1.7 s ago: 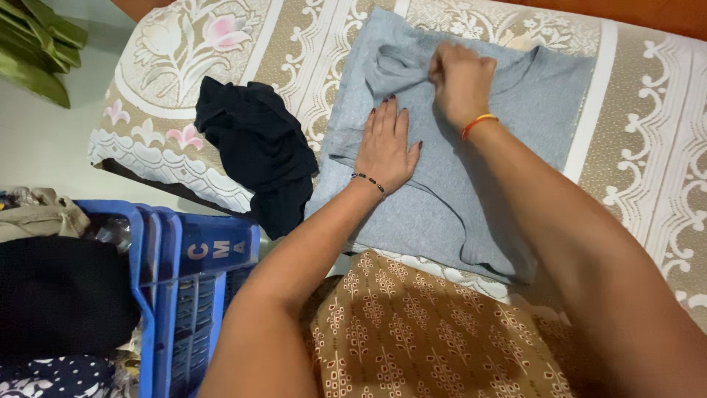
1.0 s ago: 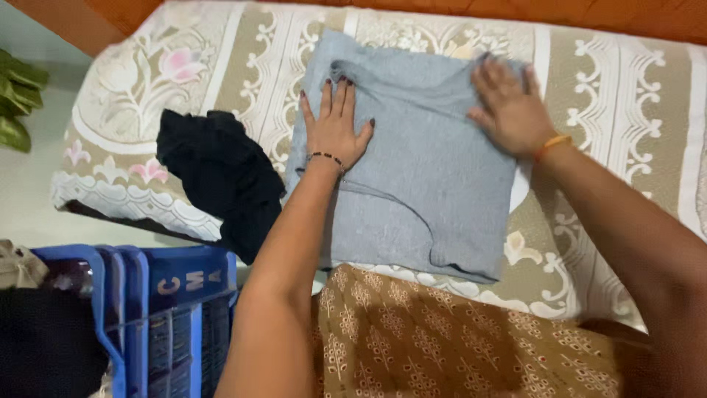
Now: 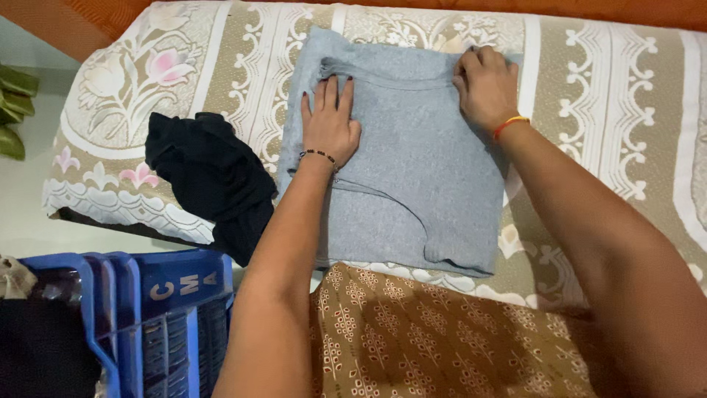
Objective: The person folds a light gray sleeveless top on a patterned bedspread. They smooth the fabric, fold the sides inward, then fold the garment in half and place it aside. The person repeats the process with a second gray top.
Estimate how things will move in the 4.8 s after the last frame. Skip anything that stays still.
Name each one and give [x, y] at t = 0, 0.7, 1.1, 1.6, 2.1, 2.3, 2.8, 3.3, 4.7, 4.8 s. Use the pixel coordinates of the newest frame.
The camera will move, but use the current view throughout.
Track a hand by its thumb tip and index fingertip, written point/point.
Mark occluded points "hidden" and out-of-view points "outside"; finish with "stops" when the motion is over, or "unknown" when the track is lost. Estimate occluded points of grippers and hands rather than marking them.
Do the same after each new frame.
light gray sleeveless top: [398, 155] [397, 152] [393, 148] [395, 146] [401, 158] [401, 158] [411, 114] [398, 84] [529, 194] [543, 197]
left hand: [352, 123]/[347, 81] [430, 139]/[431, 97] [426, 146]/[430, 103] [363, 139]/[354, 95] [327, 259]/[341, 223] [317, 244]/[330, 218] [300, 151]/[311, 135] [300, 40]/[294, 33] [479, 238]/[476, 205] [485, 218]/[485, 199]
right hand: [456, 81]/[461, 72] [483, 59]/[480, 47] [439, 126]/[441, 78] [464, 88]/[487, 37] [483, 269]/[459, 238] [485, 263]/[461, 238] [526, 150]/[517, 146] [509, 56]/[514, 46] [622, 197]/[642, 171] [567, 191]/[568, 173]

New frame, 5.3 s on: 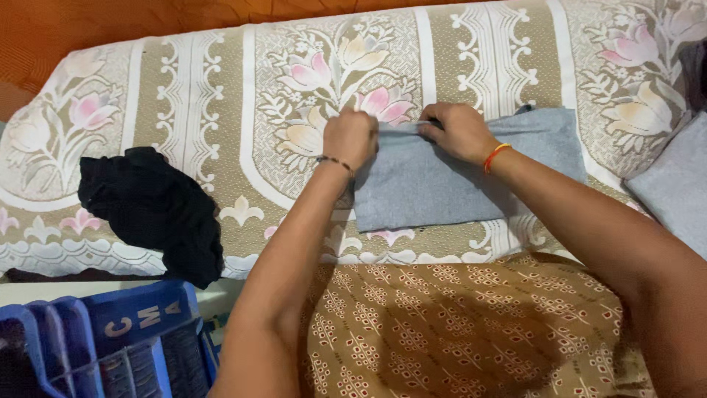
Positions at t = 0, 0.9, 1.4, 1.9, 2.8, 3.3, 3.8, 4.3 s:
light gray sleeveless top: [466, 171] [453, 166] [461, 156] [449, 157] [445, 172] [452, 170] stops
left hand: [368, 133]/[370, 132] [447, 176]/[437, 142] [410, 186]/[388, 145] [406, 196]/[382, 152] [358, 161]/[336, 128] [344, 133]/[346, 130] [354, 124]/[351, 104] [358, 128]/[352, 113]
right hand: [421, 127]/[424, 121] [495, 160]/[483, 130] [525, 132]/[534, 93] [491, 156]/[505, 110] [481, 147]/[491, 105] [486, 153]/[499, 112] stops

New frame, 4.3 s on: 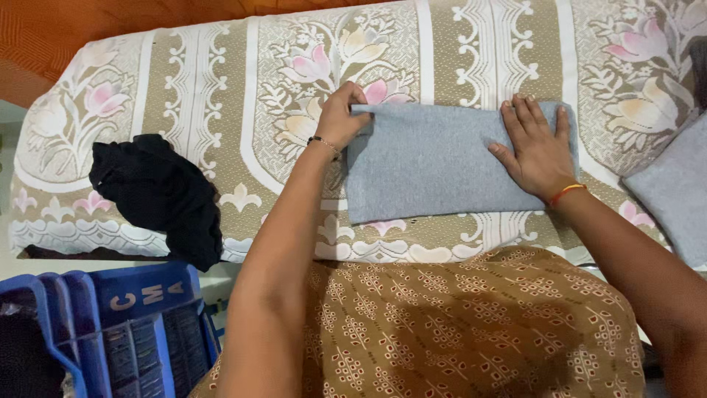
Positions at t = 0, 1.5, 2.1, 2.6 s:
light gray sleeveless top: [456, 160] [466, 165] [463, 158] [470, 153]
left hand: [366, 118]/[360, 103] [450, 182]/[446, 144] [376, 157]/[363, 124] [376, 150]/[369, 130]
right hand: [491, 144]/[507, 104] [468, 163]/[478, 119] [528, 132]/[548, 92] [544, 115]/[546, 96]

